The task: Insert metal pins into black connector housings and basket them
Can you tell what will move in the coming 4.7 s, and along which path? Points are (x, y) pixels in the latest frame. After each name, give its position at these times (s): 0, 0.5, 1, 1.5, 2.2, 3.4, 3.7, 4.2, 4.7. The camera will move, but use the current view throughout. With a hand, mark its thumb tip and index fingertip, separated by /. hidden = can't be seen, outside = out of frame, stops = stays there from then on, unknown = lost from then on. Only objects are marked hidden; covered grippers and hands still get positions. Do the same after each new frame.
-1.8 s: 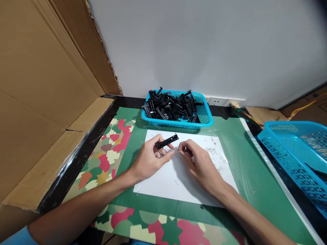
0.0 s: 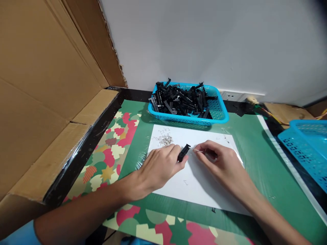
black connector housing: (183, 153) (186, 156) (185, 156) (185, 155) (185, 157) (178, 140) (171, 131) (175, 135) (186, 146)
thin metal pick tool: (203, 152) (201, 152) (200, 152) (199, 150) (197, 146) (197, 175) (196, 183) (194, 188) (213, 173)
left hand: (185, 156)/(178, 159) (189, 163)/(180, 160) (189, 161)/(179, 159) (189, 159)/(178, 160) (189, 160)/(178, 161) (182, 143)/(172, 152) (175, 133)/(167, 145) (182, 139)/(177, 147) (193, 157)/(192, 159)
right hand: (196, 150)/(194, 153) (194, 151)/(193, 153) (191, 151)/(190, 154) (204, 145)/(198, 143) (198, 141)/(198, 143) (195, 159)/(191, 163) (189, 181)/(186, 184) (190, 182)/(186, 190) (200, 167)/(200, 171)

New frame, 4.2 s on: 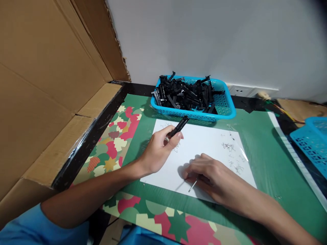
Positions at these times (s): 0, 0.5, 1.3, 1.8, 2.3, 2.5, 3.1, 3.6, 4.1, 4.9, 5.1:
black connector housing: (177, 129) (189, 141) (193, 147) (192, 143) (167, 123) (158, 116) (164, 122) (176, 135) (176, 137) (179, 139) (180, 140)
thin metal pick tool: (195, 183) (216, 169) (213, 163) (216, 157) (216, 150) (217, 147) (188, 141) hidden hidden (198, 153) (199, 157)
left hand: (184, 133)/(179, 141) (196, 151)/(194, 154) (198, 158)/(195, 161) (198, 154)/(192, 158) (175, 129)/(173, 137) (166, 120)/(164, 130) (172, 125)/(166, 137) (185, 139)/(184, 145) (185, 142)/(185, 146) (189, 148)/(185, 153) (189, 148)/(184, 155)
right hand: (192, 177)/(187, 184) (203, 163)/(202, 167) (199, 155)/(197, 155) (200, 151)/(196, 151) (205, 149)/(202, 151) (206, 146)/(211, 153) (179, 140)/(180, 143) (189, 140)/(189, 144) (186, 144)/(184, 145) (197, 155)/(188, 148) (199, 154)/(191, 151)

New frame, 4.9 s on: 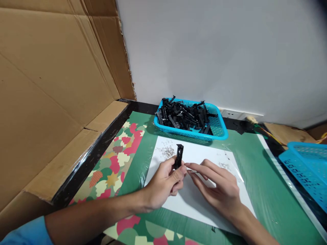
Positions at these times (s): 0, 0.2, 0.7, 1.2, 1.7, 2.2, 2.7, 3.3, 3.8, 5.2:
black connector housing: (179, 157) (180, 158) (180, 156) (181, 154) (178, 154) (179, 155) (187, 160) (178, 151) (178, 151) (181, 154)
thin metal pick tool: (196, 171) (197, 175) (197, 174) (194, 165) (192, 170) (196, 168) (213, 179) (206, 172) (206, 169) (239, 173)
left hand: (188, 166)/(184, 171) (188, 166)/(184, 172) (186, 165)/(182, 173) (187, 162)/(185, 171) (185, 162)/(181, 171) (187, 163)/(184, 170) (192, 171)/(186, 179) (183, 158)/(180, 169) (185, 161)/(178, 169) (187, 164)/(185, 170)
right hand: (195, 173)/(187, 166) (197, 172)/(189, 169) (192, 173)/(189, 172) (188, 165)/(189, 172) (187, 170)/(186, 169) (188, 166)/(186, 170) (201, 171)/(198, 171) (201, 170)/(198, 171) (195, 167)/(195, 170) (232, 180)/(231, 178)

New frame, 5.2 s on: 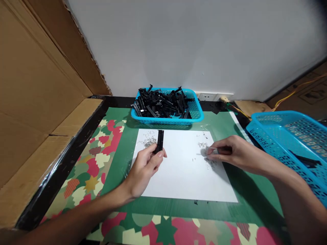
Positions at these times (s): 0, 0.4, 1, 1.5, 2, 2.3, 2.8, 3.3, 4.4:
black connector housing: (160, 142) (163, 145) (164, 146) (164, 146) (169, 149) (167, 148) (167, 147) (173, 153) (173, 155)
thin metal pick tool: (215, 149) (210, 150) (212, 148) (211, 147) (186, 156) (184, 166) (189, 170) (191, 170) (192, 183)
left hand: (165, 151)/(165, 157) (167, 153)/(169, 157) (170, 154)/(170, 158) (171, 155)/(170, 158) (177, 162)/(174, 166) (171, 156)/(168, 167) (172, 156)/(175, 166) (172, 161)/(183, 156) (171, 160)/(180, 155)
right hand: (209, 157)/(209, 155) (204, 157)/(210, 161) (205, 157)/(206, 157) (202, 154)/(208, 158) (175, 157)/(176, 160) (184, 161)/(174, 159) (185, 162)/(174, 157) (184, 164)/(176, 165) (185, 166)/(174, 164)

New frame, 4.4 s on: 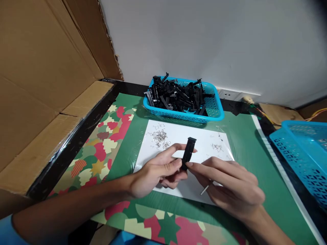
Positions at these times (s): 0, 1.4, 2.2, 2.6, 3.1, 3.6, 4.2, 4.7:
black connector housing: (188, 153) (181, 149) (180, 147) (179, 149) (179, 151) (179, 149) (178, 151) (178, 147)
thin metal pick tool: (207, 187) (216, 161) (208, 158) (206, 158) (206, 160) (208, 160) (207, 162) (219, 148)
left hand: (187, 159)/(195, 154) (189, 158)/(180, 155) (189, 157)/(181, 152) (188, 159)/(182, 154) (189, 160)/(183, 157) (188, 158)/(180, 155) (187, 158)/(181, 158) (187, 155)/(177, 156)
right hand: (199, 168)/(189, 164) (199, 154)/(195, 163) (190, 156)/(187, 155) (187, 156)/(184, 156) (186, 157)/(185, 156) (189, 156)/(187, 156) (187, 157)/(185, 156) (202, 147)/(197, 155)

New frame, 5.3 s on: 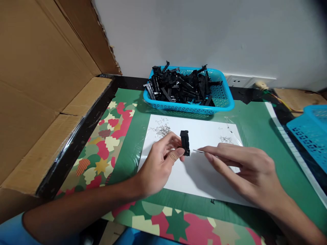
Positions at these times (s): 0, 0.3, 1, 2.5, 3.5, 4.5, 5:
black connector housing: (185, 143) (187, 145) (188, 148) (177, 143) (177, 137) (197, 149) hidden
left hand: (190, 148)/(185, 149) (191, 149)/(187, 151) (188, 151)/(185, 155) (182, 146)/(185, 148) (183, 138)/(184, 144) (196, 147)/(195, 151) (179, 125)/(181, 133)
right hand: (208, 158)/(197, 151) (207, 158)/(194, 154) (205, 161)/(193, 162) (198, 156)/(200, 160) unknown

